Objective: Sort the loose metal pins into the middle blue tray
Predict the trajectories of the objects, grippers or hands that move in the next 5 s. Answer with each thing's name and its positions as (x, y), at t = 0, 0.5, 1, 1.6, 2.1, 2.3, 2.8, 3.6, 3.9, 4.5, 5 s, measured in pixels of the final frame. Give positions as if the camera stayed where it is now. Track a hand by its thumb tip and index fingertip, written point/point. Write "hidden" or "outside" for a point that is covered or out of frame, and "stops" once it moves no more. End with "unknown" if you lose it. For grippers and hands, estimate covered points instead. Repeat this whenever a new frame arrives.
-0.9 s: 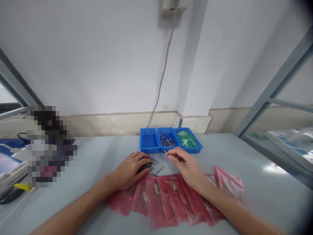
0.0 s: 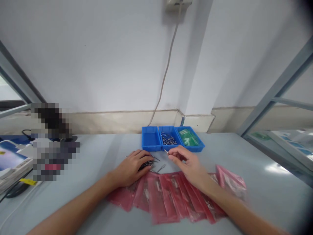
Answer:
slim metal pin: (169, 153) (168, 154) (169, 153) (170, 153) (172, 152) (173, 151) (171, 156) (174, 147) hidden hidden hidden
slim metal pin: (161, 168) (161, 168) (161, 168) (161, 168) (161, 168) (161, 168) (161, 168) (161, 168) (161, 168) (161, 168) (170, 160)
right hand: (170, 155)/(168, 155) (170, 155)/(169, 156) (171, 155)/(170, 156) (172, 153)/(168, 154) (172, 152)/(171, 154) (172, 152)/(173, 154) (171, 155)/(172, 157) (174, 147)/(179, 156) (177, 142)/(173, 142) (166, 163)/(166, 169) (171, 159)/(171, 161)

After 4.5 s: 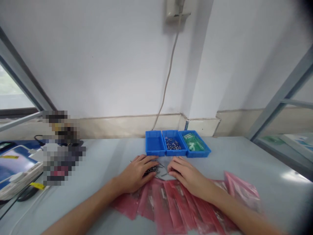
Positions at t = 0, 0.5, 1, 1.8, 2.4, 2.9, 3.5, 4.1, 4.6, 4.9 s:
slim metal pin: (166, 174) (175, 165) (172, 161) (176, 159) (177, 155) (175, 156) (175, 159) (178, 155) (175, 157) (174, 160)
right hand: (171, 169)/(171, 175) (176, 165)/(176, 167) (173, 163)/(169, 160) (175, 159)/(178, 164) (177, 157)/(178, 161) (176, 156)/(175, 161) (174, 160)/(178, 162) (179, 156)/(176, 159) (176, 159)/(177, 161) (174, 162)/(177, 163)

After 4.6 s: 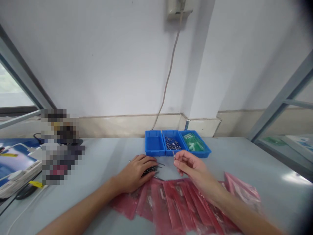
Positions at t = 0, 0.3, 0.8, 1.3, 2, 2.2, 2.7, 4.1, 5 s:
right hand: (175, 159)/(176, 161) (173, 162)/(176, 163) (175, 158)/(172, 164) (176, 157)/(174, 162) (173, 162)/(178, 166) (174, 160)/(177, 166) (174, 160)/(172, 166) (175, 159)/(173, 165) (179, 152)/(182, 164)

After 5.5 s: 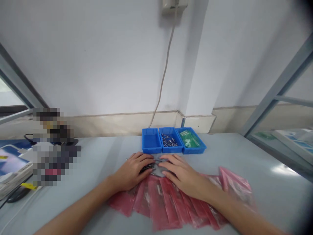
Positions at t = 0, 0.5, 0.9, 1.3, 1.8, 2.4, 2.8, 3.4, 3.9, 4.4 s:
slim metal pin: (158, 161) (164, 162) (169, 163) (173, 162) (173, 156) (173, 153) (174, 153) (172, 154) (171, 158) (170, 155)
right hand: (165, 170)/(157, 167) (166, 166)/(162, 168) (169, 164)/(168, 169) (174, 161)/(175, 166) (175, 154)/(171, 157) (174, 153)/(172, 158) (173, 152)/(175, 156) (173, 152)/(171, 159) (170, 158)/(172, 161) (171, 153)/(170, 161)

